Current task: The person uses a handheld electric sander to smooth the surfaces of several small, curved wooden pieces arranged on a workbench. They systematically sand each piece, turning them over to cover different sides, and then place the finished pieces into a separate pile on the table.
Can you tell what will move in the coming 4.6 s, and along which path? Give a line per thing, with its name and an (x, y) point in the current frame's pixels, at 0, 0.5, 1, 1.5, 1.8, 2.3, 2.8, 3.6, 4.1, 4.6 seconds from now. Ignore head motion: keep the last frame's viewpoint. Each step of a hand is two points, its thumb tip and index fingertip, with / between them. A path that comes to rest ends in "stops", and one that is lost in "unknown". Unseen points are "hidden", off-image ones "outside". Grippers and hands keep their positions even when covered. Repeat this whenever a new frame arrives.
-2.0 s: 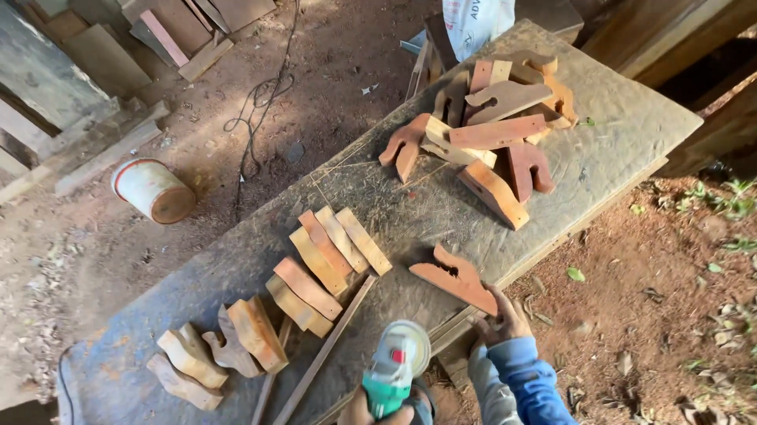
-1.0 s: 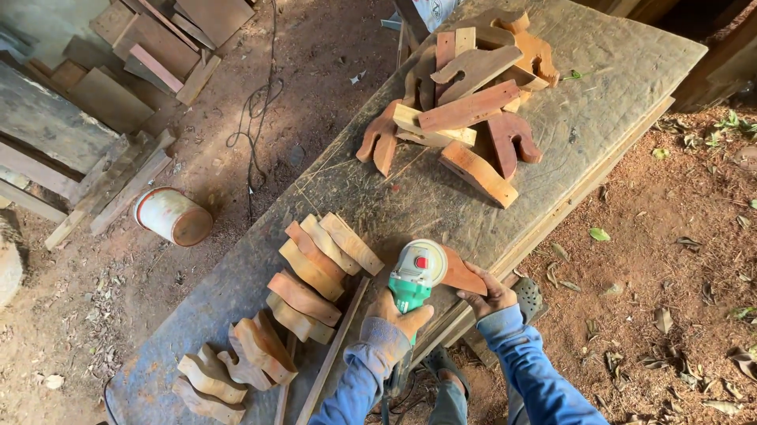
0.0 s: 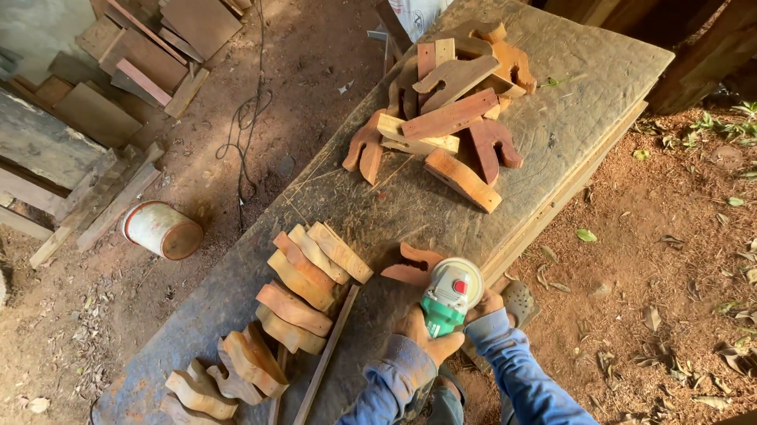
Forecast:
green and silver electric sander: (445, 309) (409, 287) (394, 286) (413, 293) (428, 301) (450, 311) (433, 301) (394, 287) (411, 293) (380, 358)
reddish curved wooden piece with notch: (431, 272) (446, 276) (442, 275) (446, 278) (435, 273) (436, 269) (439, 276) (445, 275) (449, 274) (435, 268)
left hand: (457, 337)/(436, 316) (428, 310)/(411, 303) (424, 303)/(397, 297) (430, 318)/(414, 306) (444, 327)/(426, 310) (465, 340)/(440, 318) (449, 326)/(431, 303) (412, 308)/(396, 291) (429, 314)/(415, 303) (407, 388)/(388, 352)
right hand: (456, 304)/(463, 278) (454, 305)/(464, 271) (452, 300)/(461, 271) (453, 304)/(463, 271) (452, 304)/(462, 273) (472, 301)/(475, 276) (459, 305)/(467, 275) (457, 306)/(464, 273) (456, 306)/(465, 271) (468, 285)/(468, 267)

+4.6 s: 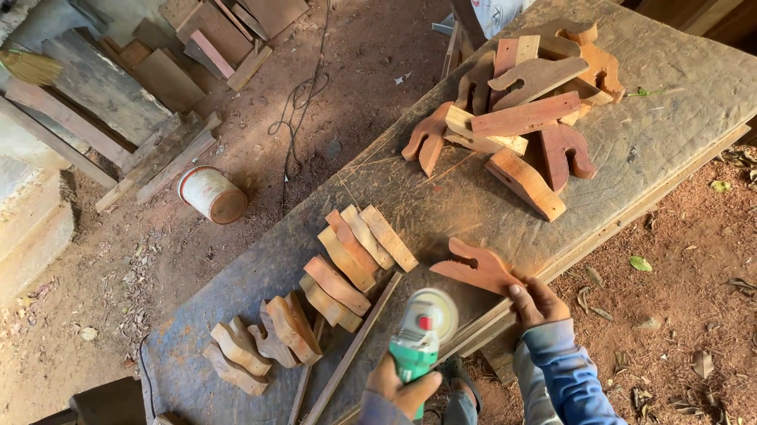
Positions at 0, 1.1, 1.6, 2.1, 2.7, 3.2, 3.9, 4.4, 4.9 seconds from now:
green and silver electric sander: (415, 349) (429, 287) (458, 298) (486, 304) (458, 293) (434, 287) (465, 303) (489, 307) (473, 301)
reddish curved wooden piece with notch: (479, 269) (483, 281) (486, 278) (475, 274) (488, 279) (486, 283) (483, 278) (477, 274) (483, 278)
left hand: (440, 384)/(423, 345) (458, 312)/(429, 300) (474, 325)/(460, 306) (500, 332)/(479, 310) (476, 319)/(461, 307) (457, 312)/(432, 299) (480, 330)/(463, 308) (504, 337)/(480, 316) (490, 328)/(469, 307)
right hand: (514, 291)/(515, 273) (495, 298)/(510, 280) (497, 303)/(508, 276) (499, 303)/(507, 270) (498, 304)/(510, 277) (495, 299)/(509, 276) (498, 304)/(510, 278) stops

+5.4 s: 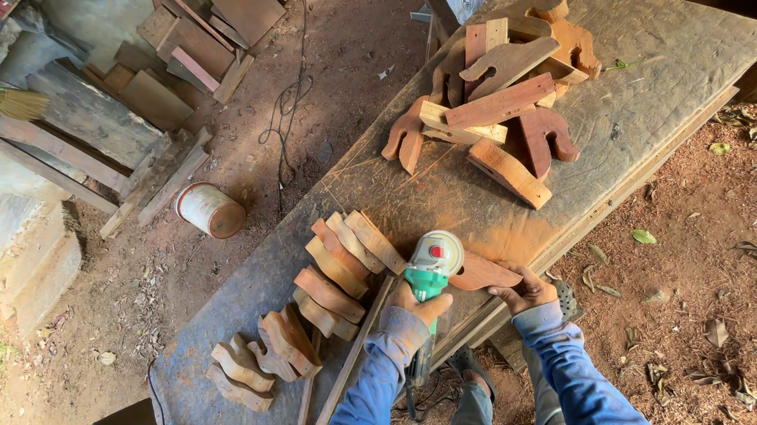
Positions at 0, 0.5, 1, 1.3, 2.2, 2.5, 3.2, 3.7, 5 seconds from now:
green and silver electric sander: (426, 277) (421, 283) (440, 290) (457, 293) (422, 334) (401, 354) (447, 293) (456, 282) (456, 284)
reddish curved wooden piece with notch: (475, 272) (476, 269) (477, 266) (471, 265) (471, 257) (473, 259) (513, 284) (517, 284) (508, 287)
left hand: (456, 295)/(432, 286) (451, 302)/(425, 293) (460, 314)/(442, 299) (474, 320)/(454, 302) (446, 356)/(438, 337) (422, 378)/(409, 357) (463, 317)/(446, 304) (470, 314)/(453, 301) (470, 312)/(452, 304)
right hand: (488, 287)/(501, 264) (490, 285)/(501, 263) (490, 290)/(500, 263) (490, 290)/(499, 264) (498, 293)/(515, 253) (458, 296)/(491, 238) (527, 290)/(518, 291) (525, 281)/(527, 287) (503, 284)/(508, 293)

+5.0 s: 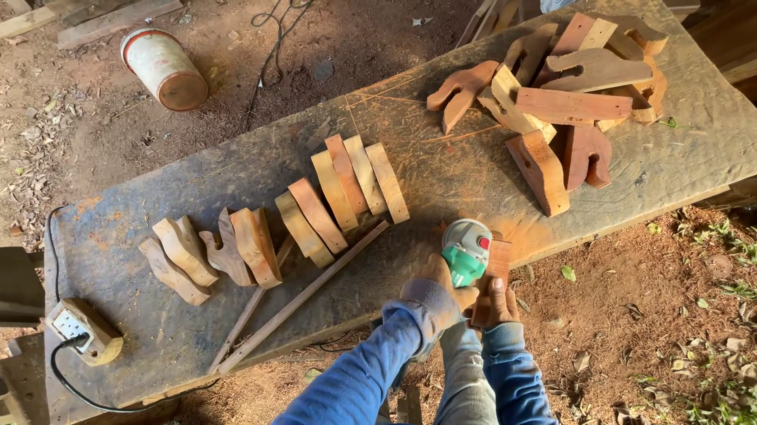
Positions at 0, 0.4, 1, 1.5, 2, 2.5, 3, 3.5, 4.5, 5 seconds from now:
green and silver electric sander: (464, 260) (421, 245) (403, 262) (435, 256) (435, 254) (437, 262) (415, 274) (438, 280) (456, 276) (459, 279)
reddish curved wooden piece with notch: (492, 279) (511, 277) (483, 245) (491, 247) (486, 243) (489, 243) (514, 269) (510, 287) (500, 283) (503, 286)
left hand: (471, 291)/(447, 276) (438, 278)/(417, 255) (425, 288)/(396, 269) (436, 287)/(418, 271) (439, 282)/(421, 266) (437, 286)/(420, 272) (423, 304)/(402, 280) (445, 310)/(426, 283) (453, 304)/(439, 270) (456, 307)/(443, 271)
right hand: (492, 275)/(486, 284) (506, 298)/(511, 281) (495, 229)/(480, 212) (504, 225)/(481, 220) (502, 219)/(477, 214) (501, 219)/(476, 214) (547, 273)/(548, 255) (532, 290)/(542, 274) (501, 301)/(522, 283) (506, 304)/(523, 285)

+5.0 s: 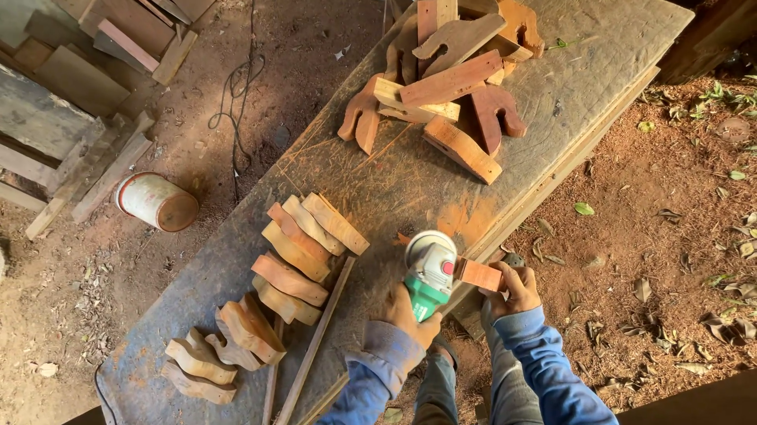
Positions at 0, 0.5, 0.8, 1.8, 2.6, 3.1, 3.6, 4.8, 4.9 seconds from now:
green and silver electric sander: (427, 287) (422, 288) (408, 280) (429, 293) (433, 296) (421, 291) (403, 283) (382, 301) (386, 301)
left hand: (435, 315)/(409, 287) (433, 312)/(410, 295) (425, 306)/(408, 294) (438, 320)/(408, 288) (440, 320)/(410, 290) (434, 316)/(408, 298) (421, 307)/(408, 291) (404, 324)/(390, 308) (408, 323)/(393, 310)

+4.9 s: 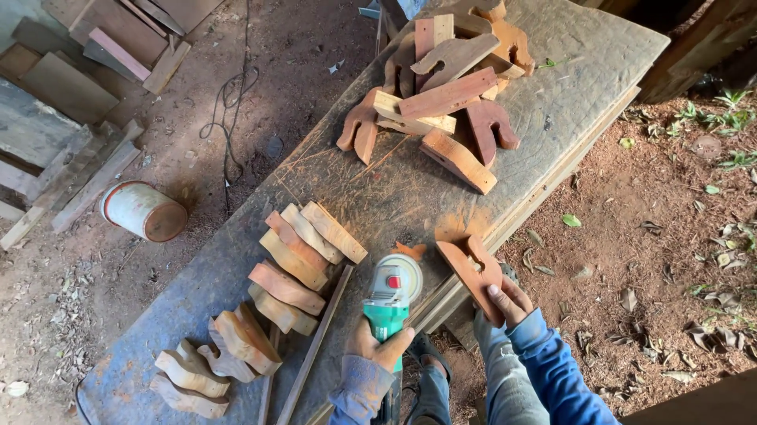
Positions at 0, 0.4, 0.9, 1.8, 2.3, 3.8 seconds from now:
green and silver electric sander: (387, 312) (387, 308) (415, 302) (432, 285) (425, 275) (445, 302)
left hand: (409, 334)/(393, 320) (410, 330)/(394, 315) (433, 330)/(415, 308) (446, 313)/(423, 292) (432, 300)/(402, 270) (460, 330)/(439, 313)
right hand: (492, 290)/(483, 280) (473, 300)/(480, 261) (471, 295)/(480, 261) (481, 296)/(478, 260) stops

